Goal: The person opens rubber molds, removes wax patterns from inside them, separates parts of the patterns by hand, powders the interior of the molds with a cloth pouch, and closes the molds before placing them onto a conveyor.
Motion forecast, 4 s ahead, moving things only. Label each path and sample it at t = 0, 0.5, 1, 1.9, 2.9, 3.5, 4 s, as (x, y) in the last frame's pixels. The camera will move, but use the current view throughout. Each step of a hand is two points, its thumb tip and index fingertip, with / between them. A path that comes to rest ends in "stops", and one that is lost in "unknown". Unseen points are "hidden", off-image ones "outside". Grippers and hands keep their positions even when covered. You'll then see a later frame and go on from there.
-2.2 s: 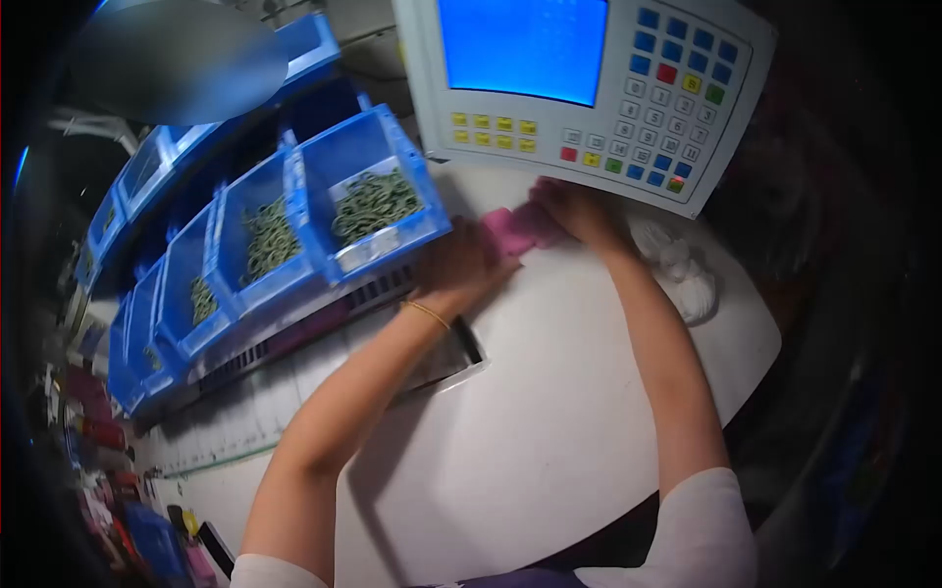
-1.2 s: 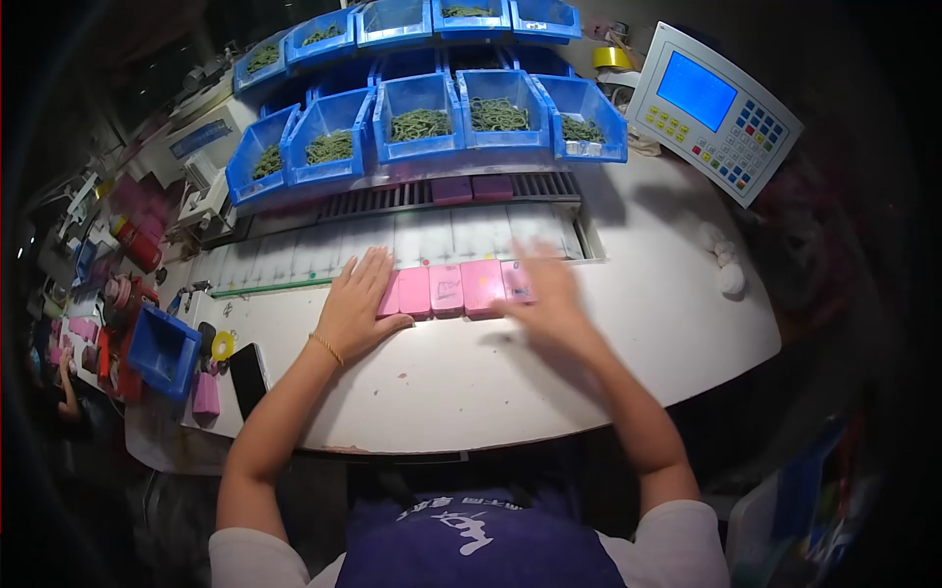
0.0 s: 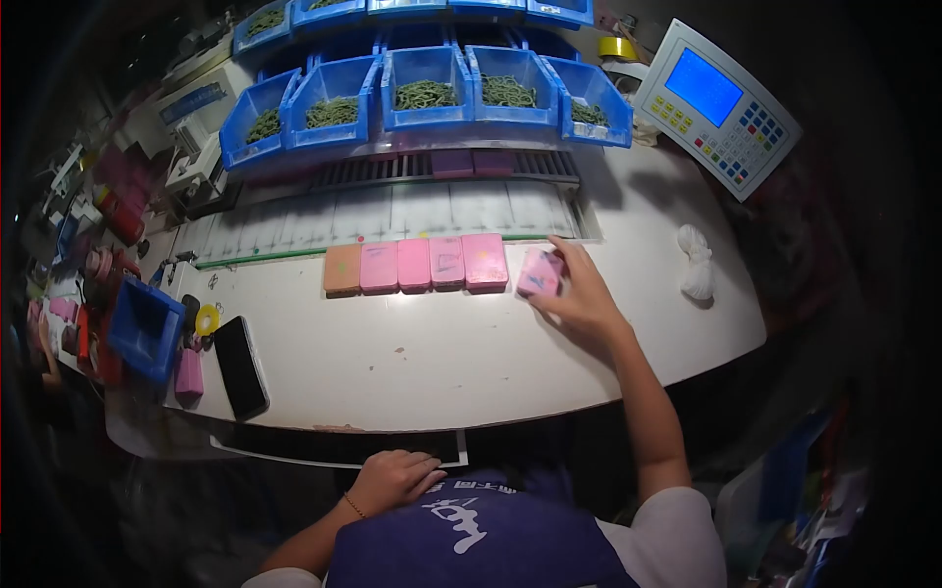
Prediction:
pink rubber mold with blue markings: (540, 273) (464, 387) (466, 400) (451, 399) (465, 383) (473, 385) (473, 387)
left hand: (441, 474)/(435, 462) (474, 418)/(457, 366) (468, 423)/(458, 375) (468, 412)/(455, 370) (463, 379)/(464, 340) (466, 384)/(467, 347) (474, 387)/(470, 350)
right hand: (535, 301)/(547, 240) (462, 439)/(476, 364) (463, 411)/(459, 365) (472, 387)/(456, 359) (504, 378)/(490, 349) (502, 374)/(494, 352) (506, 389)/(504, 380)

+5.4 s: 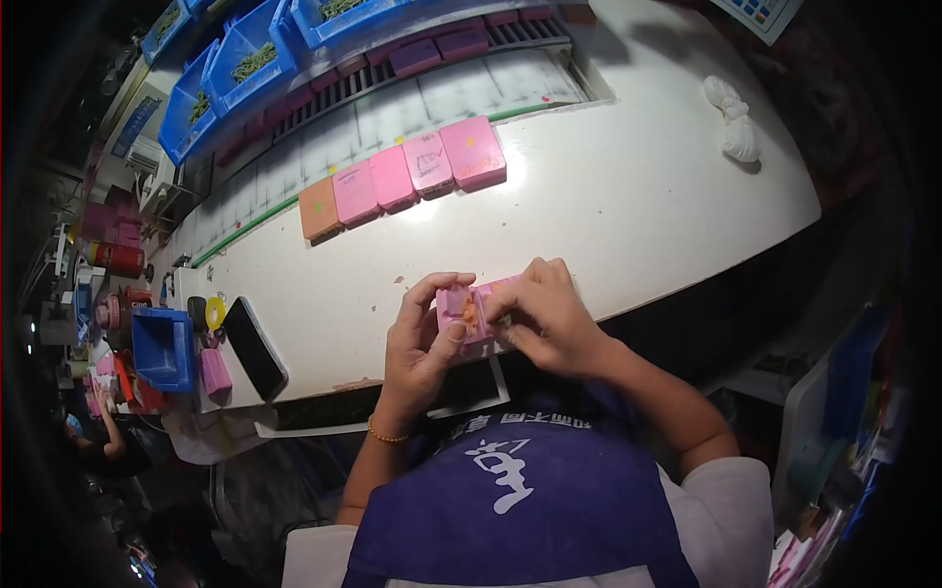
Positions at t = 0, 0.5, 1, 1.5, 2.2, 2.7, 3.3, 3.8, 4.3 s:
pink rubber mold with blue markings: (471, 313) (505, 311) (417, 285) (430, 294) (415, 270) (385, 265) (390, 295) (390, 295) (416, 316)
white cloth powder pouch: (733, 121) (733, 121) (733, 121) (718, 112) (458, 318) (660, 202) (652, 204) stops
green wax ring pattern: hidden (516, 194) (516, 194) (516, 194) (516, 194) (516, 194) (505, 241) (513, 241) (513, 241)
small pink mold insert: hidden hidden (536, 209) (536, 209) (536, 209) (536, 209) (531, 264) (578, 237) (429, 308)
left hand: (461, 324)/(451, 271) (508, 341)/(497, 268) (317, 261)/(408, 223) (364, 244)/(445, 238) (376, 255)/(422, 243) (372, 277)/(374, 248) (519, 258)/(527, 267) (492, 286)/(472, 251) (423, 354)/(415, 275)
right hand: (509, 327)/(493, 322) (537, 197)/(558, 146) (473, 337)/(469, 282) (731, 128)/(724, 91) (506, 369)/(455, 344) (580, 220)/(575, 189) (544, 276)/(541, 256) (588, 245)/(592, 230) (451, 332)/(438, 309)

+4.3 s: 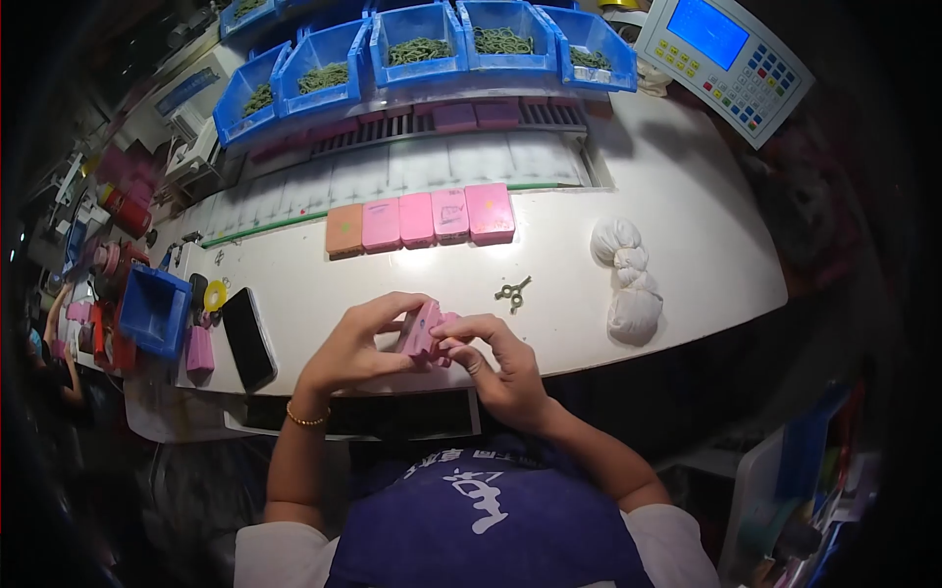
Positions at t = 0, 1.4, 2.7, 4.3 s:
pink rubber mold with blue markings: (425, 334) (432, 360) (469, 342) (357, 317)
left hand: (419, 371)/(426, 303) (392, 309)/(446, 307) (445, 346)/(468, 337) (365, 328)/(348, 297)
right hand: (455, 350)/(449, 328) (441, 350)/(441, 327) (494, 347)/(484, 312) unknown

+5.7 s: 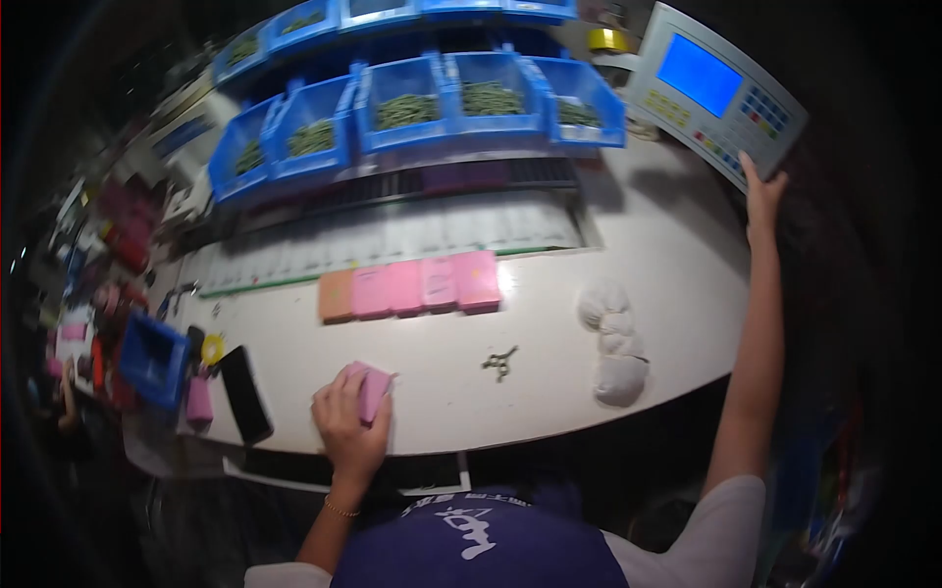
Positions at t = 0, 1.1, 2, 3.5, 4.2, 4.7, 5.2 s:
pink rubber mold with blue markings: (367, 391) (332, 315) (332, 387) (217, 295) stops
green wax ring pattern: (499, 363) (499, 363) (499, 363) (442, 392) (430, 389) (430, 396) (439, 411)
left hand: (381, 400)/(359, 373) (343, 318)/(320, 299) (352, 390)/(326, 365) (440, 413)/(454, 415) (428, 409)/(438, 408) (410, 414)/(431, 429) (424, 423)/(433, 405)
right hand: (743, 155)/(767, 160) (568, 351)/(579, 326) (701, 188)/(751, 175) (457, 430)/(461, 421) (447, 452)/(443, 479) (473, 413)/(458, 418) (445, 428)/(439, 414)

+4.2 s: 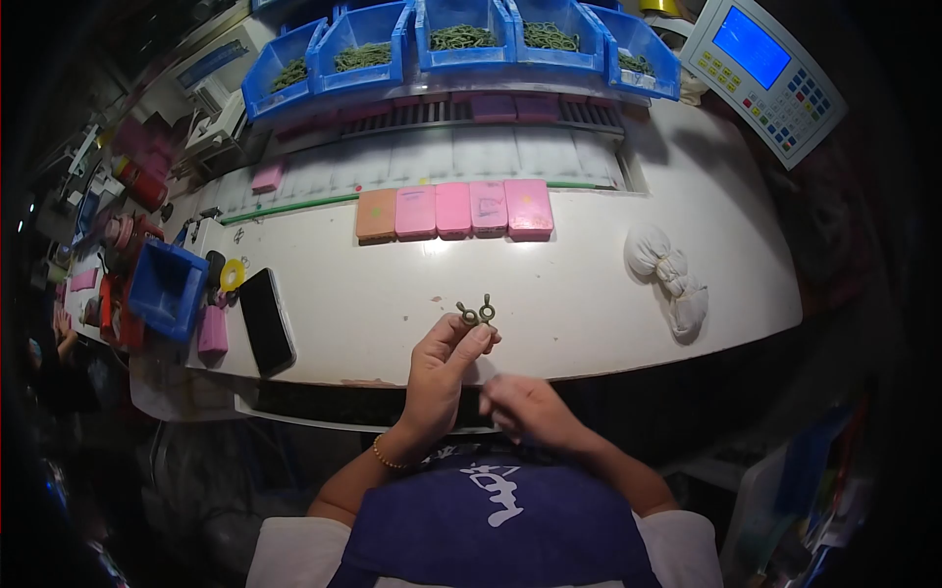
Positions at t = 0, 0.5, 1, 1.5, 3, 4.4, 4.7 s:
green wax ring pattern: (477, 315) (478, 320) (489, 336) (486, 353) (494, 363) stops
left hand: (481, 331)/(490, 332) (464, 334)/(482, 353) (480, 344)/(490, 326) (486, 356)/(495, 345) (491, 363)/(498, 358) stops
right hand: (492, 383)/(484, 415) (529, 338)/(509, 345) (504, 349)/(496, 335) (518, 360)/(518, 341) (513, 364)/(508, 348) stops

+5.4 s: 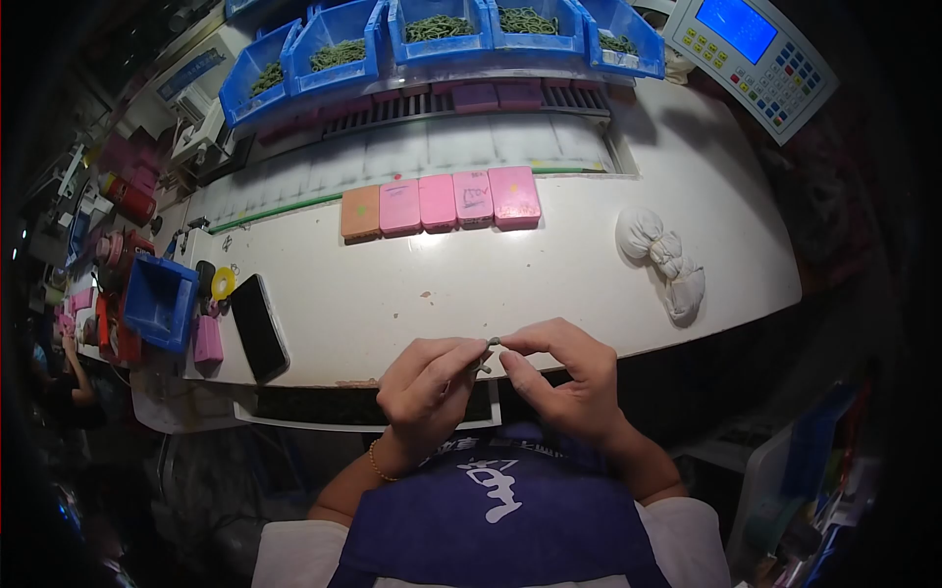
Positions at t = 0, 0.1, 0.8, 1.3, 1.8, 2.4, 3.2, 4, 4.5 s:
pink rubber mold with yellow markings: (514, 197) (514, 197) (514, 197) (514, 197) (514, 197) (514, 197) (514, 197) (514, 197) (499, 252)
left hand: (474, 355)/(479, 339) (473, 357)/(479, 343) (481, 352)/(488, 331) (483, 359)/(490, 336) (480, 368)/(491, 344) (483, 365)/(494, 347) (480, 330)/(490, 307) (459, 313)/(473, 308) (501, 313)/(468, 256)
right hand: (508, 361)/(508, 343) (507, 359)/(506, 341) (519, 352)/(513, 335) (511, 356)/(510, 333) (511, 356)/(509, 336) (506, 355)/(502, 349) (514, 351)/(503, 333) outside (504, 278)/(491, 218)

